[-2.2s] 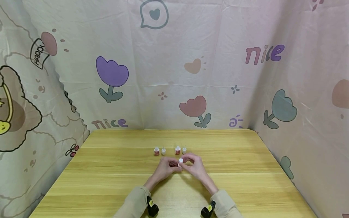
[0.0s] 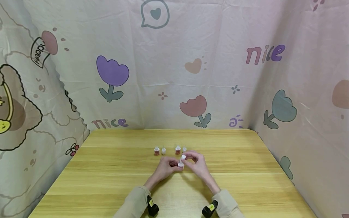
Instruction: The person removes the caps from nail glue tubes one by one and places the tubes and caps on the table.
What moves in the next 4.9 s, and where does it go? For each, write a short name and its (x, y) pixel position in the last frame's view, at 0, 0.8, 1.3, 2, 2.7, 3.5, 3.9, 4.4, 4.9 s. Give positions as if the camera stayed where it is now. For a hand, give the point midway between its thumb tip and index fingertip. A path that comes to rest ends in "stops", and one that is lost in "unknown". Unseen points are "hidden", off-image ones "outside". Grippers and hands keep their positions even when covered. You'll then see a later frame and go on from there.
white glue cap with brush: (183, 157) (188, 153) (192, 150) stops
right hand: (178, 159) (185, 155) (188, 151) (192, 150) (192, 151) stops

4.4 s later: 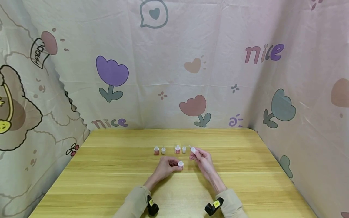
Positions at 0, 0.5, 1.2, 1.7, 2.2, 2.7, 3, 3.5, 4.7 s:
small nail glue bottle with pink label: (181, 165) (181, 165) (180, 165) (182, 164) (187, 162) (192, 158) (196, 155) (199, 153) (200, 151)
white glue cap with brush: (194, 150) (194, 150) (194, 151) (197, 151) (201, 152) (205, 151) stops
left hand: (179, 169) (179, 169) (179, 169) (180, 168) (186, 165) (191, 159) (195, 157) (198, 154) (197, 152)
right hand: (190, 151) (190, 151) (190, 153) (193, 153) (198, 154) (202, 153) (203, 153) stops

